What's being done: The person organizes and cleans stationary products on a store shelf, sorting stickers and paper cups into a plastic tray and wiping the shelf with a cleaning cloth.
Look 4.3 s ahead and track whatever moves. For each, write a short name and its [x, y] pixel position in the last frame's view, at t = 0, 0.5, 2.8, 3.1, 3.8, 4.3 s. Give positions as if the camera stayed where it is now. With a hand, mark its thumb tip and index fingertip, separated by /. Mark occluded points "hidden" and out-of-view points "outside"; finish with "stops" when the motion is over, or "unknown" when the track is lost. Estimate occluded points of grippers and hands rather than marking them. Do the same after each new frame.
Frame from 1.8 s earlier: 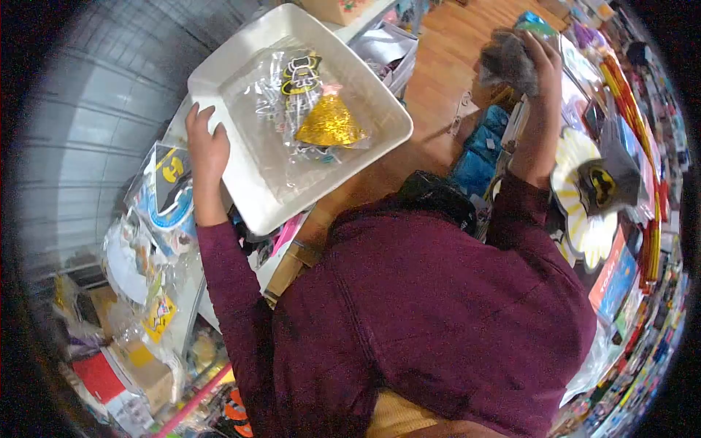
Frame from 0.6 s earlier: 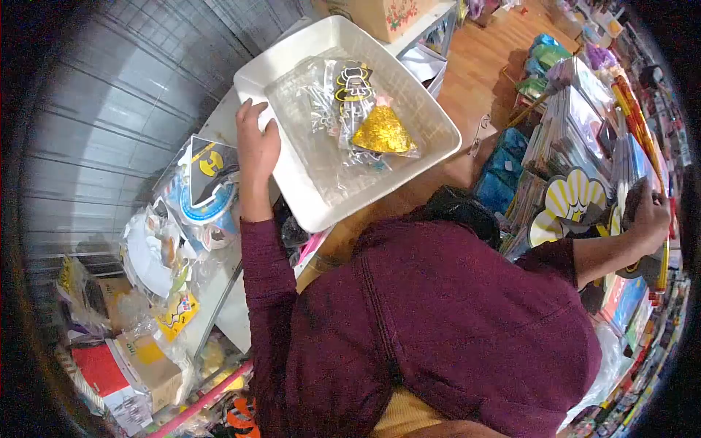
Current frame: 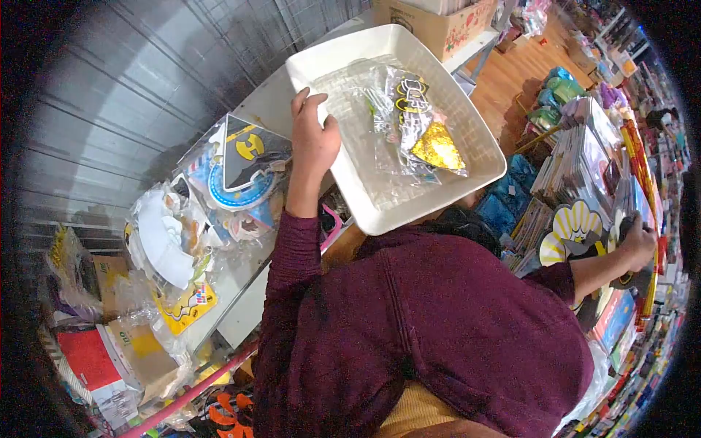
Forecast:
white plastic tray: [394, 129] [393, 131] [394, 135] [392, 133] [388, 123] [381, 122]
grey cleaning cloth: [629, 228] [624, 237] [627, 323] [649, 268] [498, 131] [484, 123]
yellow and black scalloped decoration pack: [583, 241] [580, 244] [652, 313] [628, 335] [640, 309] hidden
left hand: [327, 116]/[322, 97] [330, 119]/[325, 99] [325, 117]/[328, 98] [327, 118]/[326, 100] [250, 160]/[226, 141] [240, 257]/[217, 252]
right hand: [636, 212]/[644, 227] [628, 221]/[635, 238] [634, 337]/[637, 330] [654, 262]/[656, 248] [492, 101]/[489, 106] [464, 107]/[469, 110]

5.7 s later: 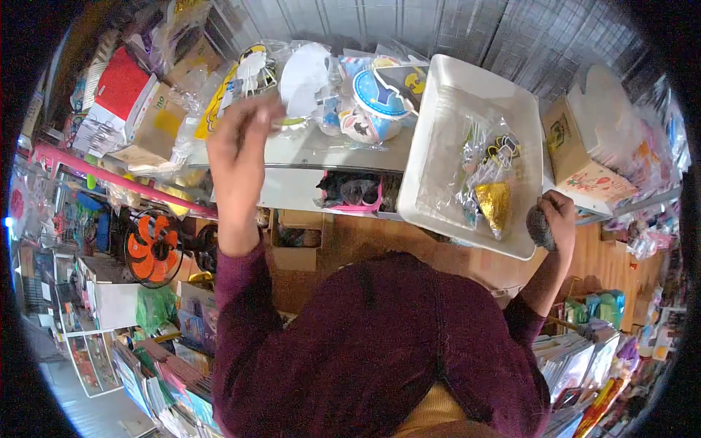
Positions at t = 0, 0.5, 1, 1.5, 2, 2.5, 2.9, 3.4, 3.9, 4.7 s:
white plastic tray: [473, 159] [477, 157] [476, 157] [473, 157] [473, 157] [474, 157] [476, 158] [476, 179] [480, 172] [481, 162]
bunch of black, yellow and white topper packets: [255, 74] [255, 74] [255, 74] [279, 83] [296, 80] [311, 76] [247, 64] [507, 78] [498, 112] [480, 109]
white curved paper packet: [305, 81] [325, 88] [341, 95] [355, 101] stops
left hand: [274, 111]/[282, 102] [394, 60]/[371, 48] [394, 83]/[375, 63] [266, 48]/[239, 43] [290, 75]/[274, 81] [309, 77]/[288, 59] [219, 73]/[216, 63] [463, 67]/[463, 60] [493, 117]/[490, 108] [475, 115]/[477, 117]

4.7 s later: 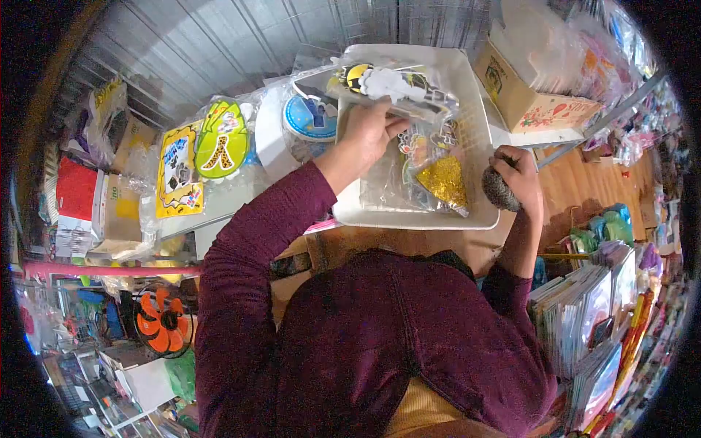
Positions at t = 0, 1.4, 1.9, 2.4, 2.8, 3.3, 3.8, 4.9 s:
bunch of black, yellow and white topper packets: [394, 90] [418, 79] stops
green leaf-shaped decoration packet: [221, 140] [221, 140] [221, 140] [221, 140] [221, 140] [221, 140] [221, 140] [274, 106]
black Batman party hat packet: [318, 85] [318, 85] [318, 85] [328, 84] [312, 104] stops
left hand: [392, 98]/[397, 98] [306, 63]/[296, 59] [301, 64]/[292, 60] [300, 58]/[295, 56] [277, 100]/[259, 101] [243, 154]/[236, 147] [186, 162]/[173, 161] [271, 125]/[254, 119]

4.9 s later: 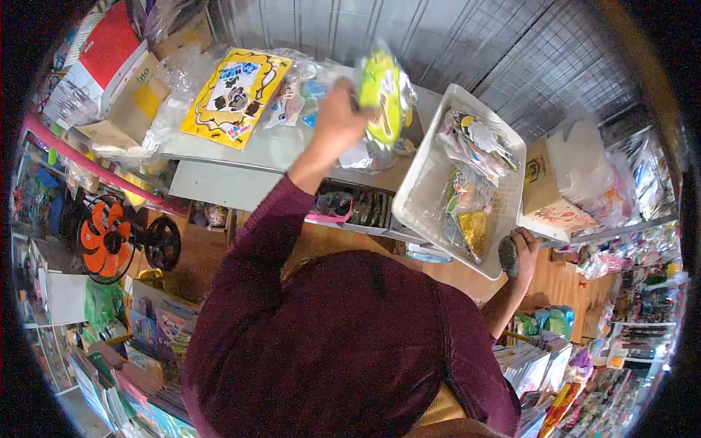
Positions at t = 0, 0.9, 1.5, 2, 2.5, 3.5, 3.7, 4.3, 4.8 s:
green leaf-shaped decoration packet: [382, 96] [419, 112] [433, 112] [407, 103] [383, 41] [491, 182] stops
white curved paper packet: [357, 155] [370, 111] [405, 107] [368, 109] [381, 95] [498, 223] [498, 223] hidden hidden
black Batman party hat packet: [393, 110] [393, 110] hidden hidden outside [456, 130] stops
blue and pink cake topper packet: [315, 101] [315, 101] [315, 101] [315, 101] [315, 101] [315, 101] [315, 101] [315, 101] [355, 129]
left hand: [373, 111]/[356, 95] [365, 100]/[355, 103] [451, 98]/[436, 83] [400, 92]/[396, 72] [366, 44]/[360, 33] [492, 244]/[489, 260] [457, 203]/[471, 166] [321, 137]/[299, 113] [339, 137]/[341, 136]
right hand: [515, 231]/[514, 238] [514, 235]/[513, 234] [510, 233]/[510, 242] [511, 235]/[509, 243] [510, 237]/[508, 240] [522, 236]/[516, 233] [525, 228]/[523, 227] [530, 242]/[527, 235] [516, 241]/[511, 237]

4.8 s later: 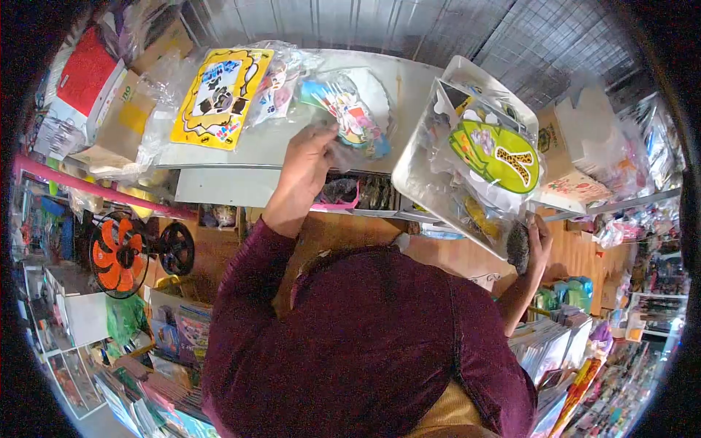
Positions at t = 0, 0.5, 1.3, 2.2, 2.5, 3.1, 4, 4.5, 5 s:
blue and pink cake topper packet: [348, 114] [382, 99] [388, 50] [450, 196] stops
yellow birthday sign packets: [221, 96] [221, 96] [221, 96] [221, 96] [227, 96] [255, 91] [279, 88] [338, 105] [326, 116]
left hand: [332, 124]/[335, 123] [380, 104]/[366, 86] [365, 44]/[367, 19] [445, 177]/[485, 143] [226, 72]/[195, 60] [249, 90]/[218, 72] [271, 84]/[260, 59] [319, 112]/[327, 61] [329, 110]/[337, 67]

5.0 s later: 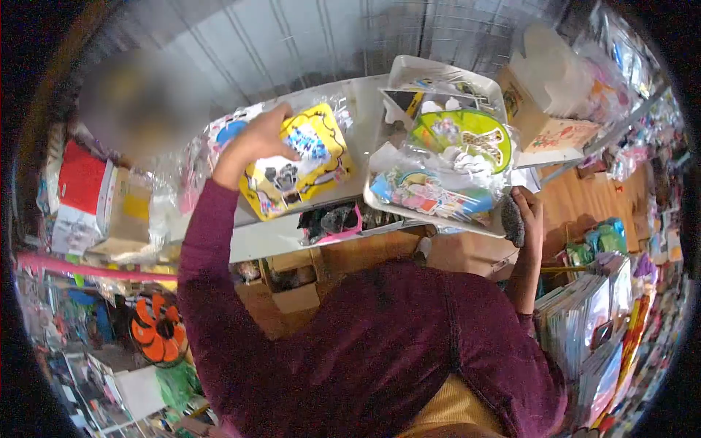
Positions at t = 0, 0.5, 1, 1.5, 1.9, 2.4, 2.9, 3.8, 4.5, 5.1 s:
white plastic tray: [440, 151] [442, 152] [444, 149] [438, 160] [445, 163] [443, 163] [446, 161] [450, 176] stops
grey cleaning cloth: [513, 220] [512, 222] [511, 218] [510, 220] [520, 211] [517, 157] [523, 160] [533, 178] [516, 84] [482, 121]
yellow birthday sign packets: [296, 160] [301, 165] [267, 111] [446, 100] [453, 91] [460, 90] [461, 86] [453, 155] [454, 137] [446, 152]
left hand: [294, 155]/[288, 114] [301, 159]/[291, 129] [261, 100]/[256, 69] [459, 74]/[472, 52] [466, 75]/[474, 62] [412, 107]/[439, 62] [430, 93]/[446, 71] [399, 173]/[425, 155] [411, 195]/[422, 148] [419, 198]/[419, 184]
right hand: [517, 189]/[509, 194] [515, 188]/[508, 197] [514, 190]/[507, 198] [515, 191]/[509, 196] [527, 183]/[522, 179] [520, 126]/[516, 120] [528, 131]/[524, 127] [547, 149]/[540, 146] [504, 60]/[511, 39] [457, 107]/[456, 88]

